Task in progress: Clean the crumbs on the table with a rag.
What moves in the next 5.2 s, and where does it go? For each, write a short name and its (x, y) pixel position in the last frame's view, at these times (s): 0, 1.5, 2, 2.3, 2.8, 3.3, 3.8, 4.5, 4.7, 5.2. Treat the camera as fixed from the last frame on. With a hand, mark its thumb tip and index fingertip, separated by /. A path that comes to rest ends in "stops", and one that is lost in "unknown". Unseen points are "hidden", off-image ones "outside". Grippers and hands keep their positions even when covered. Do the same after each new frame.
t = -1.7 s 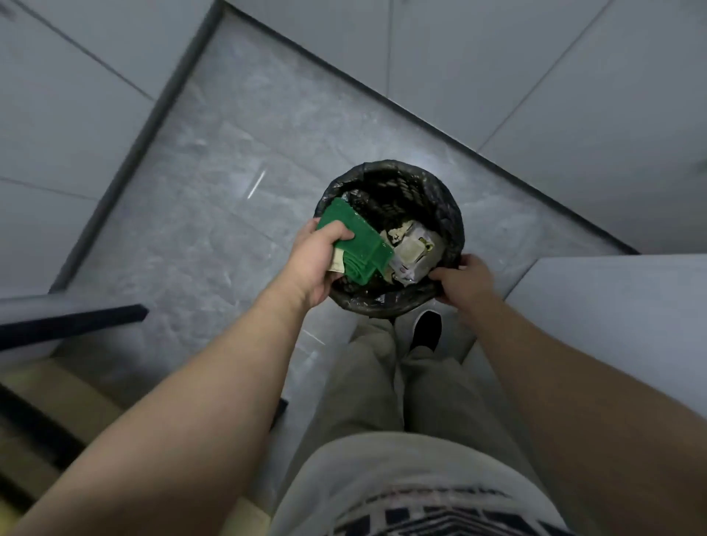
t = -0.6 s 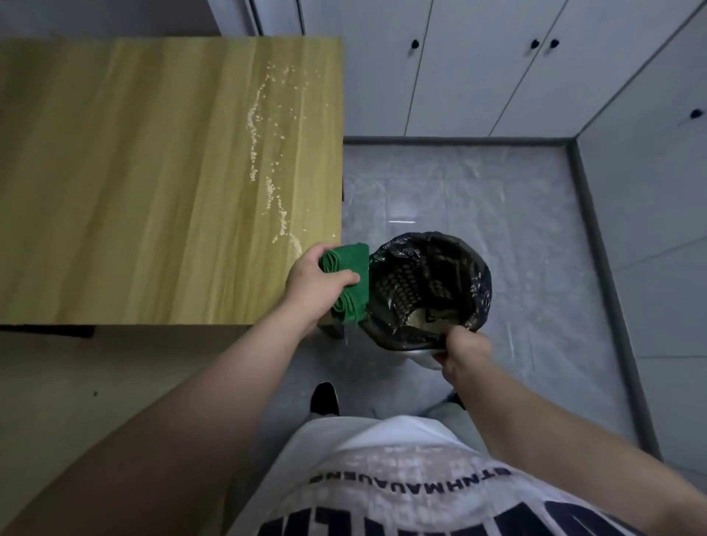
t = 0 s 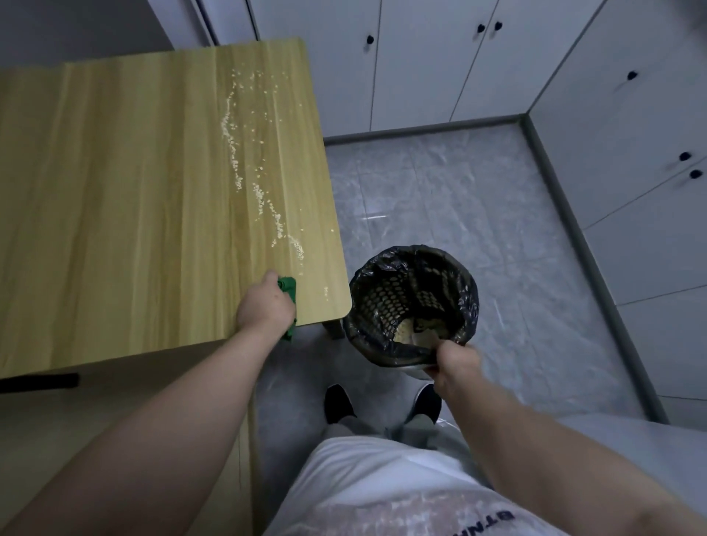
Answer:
trash bin with black liner: (412, 307) (420, 254) (392, 237) (385, 237) (394, 229) (386, 222) (384, 222) (397, 215) (393, 217) (389, 214)
green rag: (287, 303) (366, 263) (290, 272) (293, 270) (378, 234) (316, 211) (272, 236) (387, 217) (363, 205) (247, 207)
left hand: (280, 292)/(277, 284) (359, 249)/(349, 246) (282, 263)/(274, 260) (285, 258)/(275, 256) (368, 220)/(355, 215) (310, 202)/(305, 196) (265, 228)/(263, 228) (380, 208)/(375, 203) (356, 192)/(344, 187) (241, 201)/(236, 197)
right hand: (434, 348)/(440, 340) (454, 271)/(457, 261) (428, 248)/(433, 240) (417, 246)/(424, 240) (423, 242)/(430, 235) (420, 234)/(426, 226) (421, 232)/(425, 225) (424, 231)/(431, 223) (423, 232)/(430, 222) (418, 228)/(427, 219)

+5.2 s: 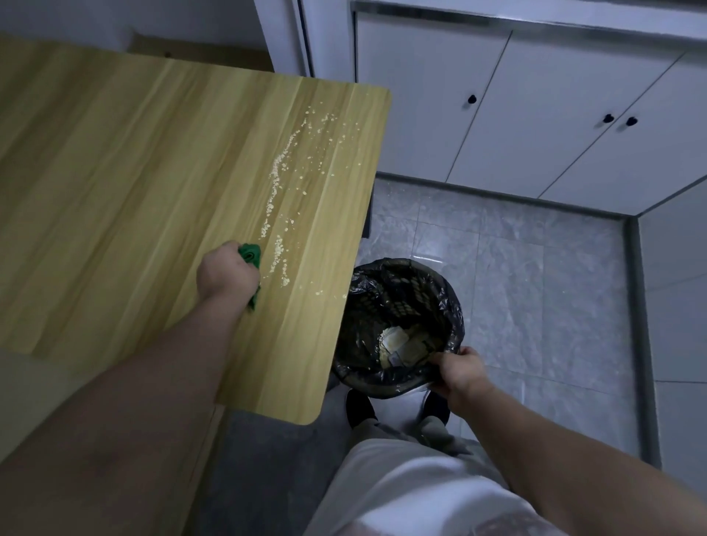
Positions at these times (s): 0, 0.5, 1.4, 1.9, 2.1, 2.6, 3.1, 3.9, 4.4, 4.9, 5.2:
trash bin with black liner: (399, 327) (397, 325) (400, 309) (402, 295) (402, 286) (402, 275) (407, 269) (408, 250) (404, 242) stops
green rag: (251, 271) (293, 286) (315, 262) (243, 227) (249, 235) (313, 259) (386, 281) (314, 223) (256, 194) (269, 216) (313, 225)
left hand: (245, 266)/(245, 256) (291, 276)/(291, 265) (313, 247)/(306, 238) (240, 226)/(237, 223) (247, 225)/(242, 225) (313, 248)/(309, 243) (380, 269)/(375, 264) (310, 207)/(298, 206) (254, 192)/(245, 187) (267, 206)/(262, 204) (312, 217)/(310, 208)
right hand: (424, 359)/(439, 352) (422, 356)/(437, 348) (427, 342)/(440, 333) (430, 323)/(442, 318) (433, 307)/(444, 301) (431, 300)/(441, 294) (435, 297)/(443, 291) (438, 265)/(446, 263) (436, 258)/(443, 253) stops

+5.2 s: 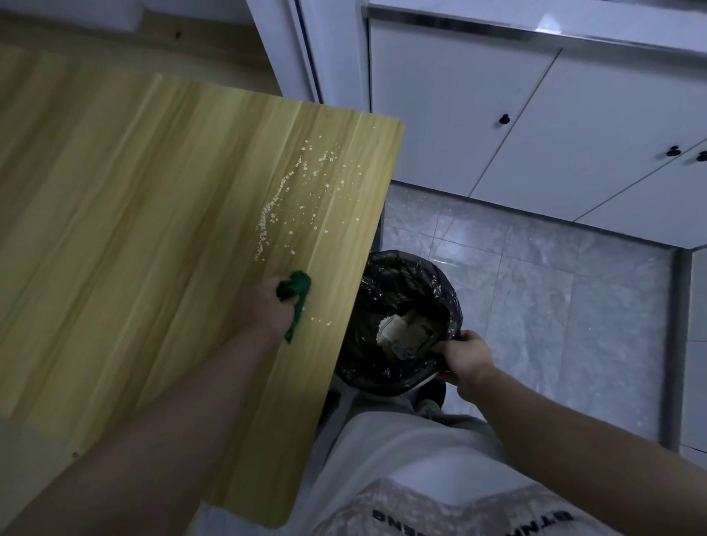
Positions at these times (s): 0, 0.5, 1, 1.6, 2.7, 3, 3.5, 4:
trash bin with black liner: (399, 322) (405, 325) (419, 324) (422, 315) (407, 303) (408, 303) (407, 304) (414, 306)
green rag: (296, 301) (364, 322) (386, 320) (407, 309) (246, 251) (266, 258) (339, 283) (385, 294)
left hand: (294, 293)/(294, 279) (361, 315)/(358, 304) (383, 312)/(375, 298) (401, 299)/(396, 285) (245, 244)/(235, 241) (266, 248)/(261, 239) (337, 273)/(340, 267) (384, 283)/(381, 274)
right hand: (433, 351)/(441, 340) (436, 354)/(445, 343) (448, 353)/(457, 344) (447, 344)/(457, 335) (430, 334)/(445, 324) (431, 334)/(445, 326) (434, 335)/(445, 326) (438, 337)/(449, 329)

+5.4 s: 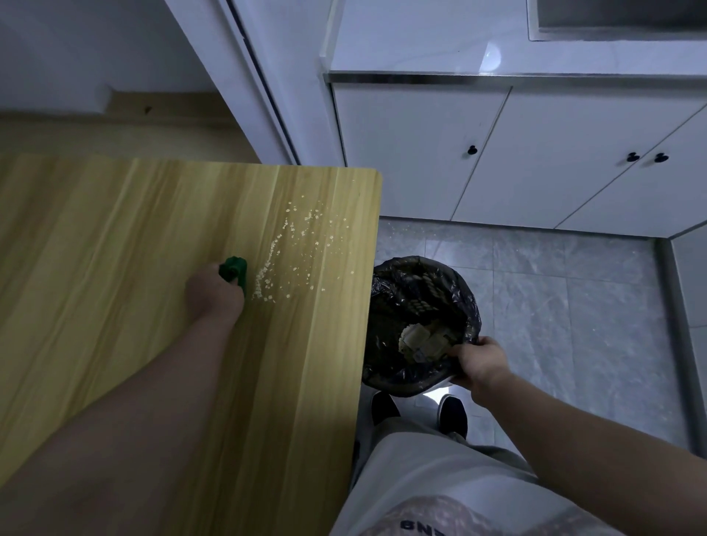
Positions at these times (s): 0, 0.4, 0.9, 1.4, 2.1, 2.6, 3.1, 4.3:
trash bin with black liner: (419, 326) (415, 318) (416, 310) (428, 300) (432, 286) (426, 272) (418, 274) (425, 267)
green rag: (235, 274) (251, 289) (333, 298) (389, 297) (382, 263) (263, 231) (258, 246) (412, 273)
left hand: (229, 280)/(226, 274) (247, 281)/(241, 277) (329, 289)/(328, 281) (387, 289)/(381, 283) (377, 255)/(370, 251) (258, 242)/(254, 235) (251, 252)/(247, 243) (405, 263)/(403, 257)
right hand: (448, 354)/(458, 345) (439, 346)/(452, 338) (445, 335)/(455, 328) (459, 319)/(467, 309) (466, 300)/(473, 293) (456, 288)/(464, 280) (454, 291)/(459, 281) (451, 289)/(456, 280)

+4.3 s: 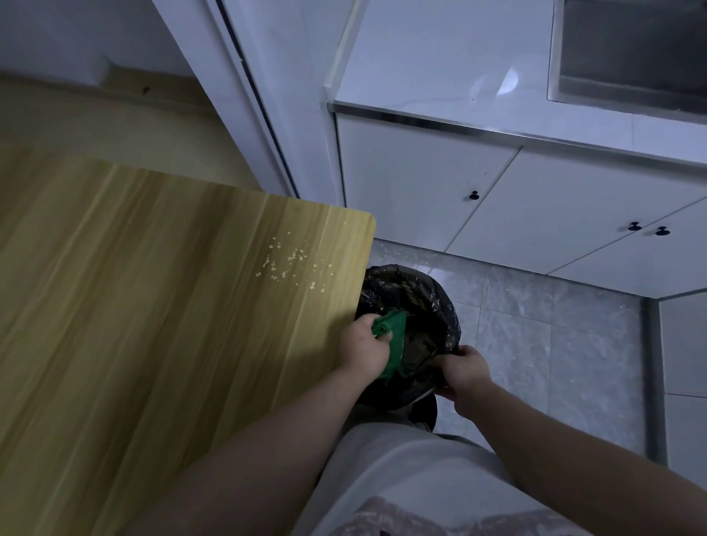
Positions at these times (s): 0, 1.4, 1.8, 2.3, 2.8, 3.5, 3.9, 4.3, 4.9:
trash bin with black liner: (407, 334) (405, 304) (405, 306) (409, 303) (415, 308) (420, 284) (426, 272) stops
green rag: (392, 340) (255, 251) (317, 272) (402, 308) (397, 298) (278, 205) (274, 218) (323, 226) (422, 289)
white crumbs: (289, 263) (290, 263) (325, 280) hidden hidden hidden hidden hidden hidden
left hand: (386, 329)/(385, 320) (252, 240)/(252, 240) (315, 263)/(318, 253) (396, 308)/(397, 300) (396, 285)/(390, 276) (274, 200)/(272, 196) (272, 211)/(267, 208) (322, 213)/(323, 209) (414, 286)/(419, 282)
right hand: (430, 365)/(437, 353) (427, 335)/(439, 326) (427, 337)/(437, 328) (427, 336)/(438, 327) (436, 338)/(445, 329) (446, 313)/(457, 307) (451, 303)/(462, 298) (450, 305)/(460, 300) (447, 310)/(460, 305)

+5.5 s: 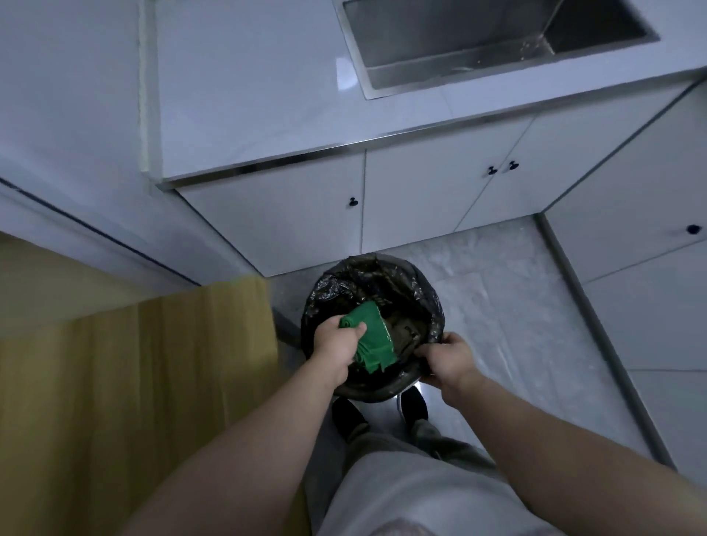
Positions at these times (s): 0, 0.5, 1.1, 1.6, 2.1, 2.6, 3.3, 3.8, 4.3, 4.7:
trash bin with black liner: (373, 326) (417, 366) (406, 371) (419, 368) stops
green rag: (371, 335) (407, 363) (410, 393) (413, 394) (402, 372) (401, 380) (406, 387) (404, 389) (401, 380) (398, 375)
left hand: (362, 326)/(360, 322) (399, 360)/(402, 356) (397, 386)/(401, 383) (401, 390)/(400, 384) (399, 377)/(404, 375) (397, 378)/(398, 370) (398, 384)/(401, 374) (398, 382)/(401, 373) (395, 377)/(395, 369) (394, 375)/(395, 366)
right hand: (416, 356)/(424, 343) (456, 376)/(462, 370) (441, 374)/(442, 363) (459, 370)/(466, 360) (404, 383)/(395, 370) (406, 367)/(402, 360) (410, 370)/(406, 369) (406, 376)/(399, 371) (418, 368)/(415, 363) (415, 364)/(413, 359)

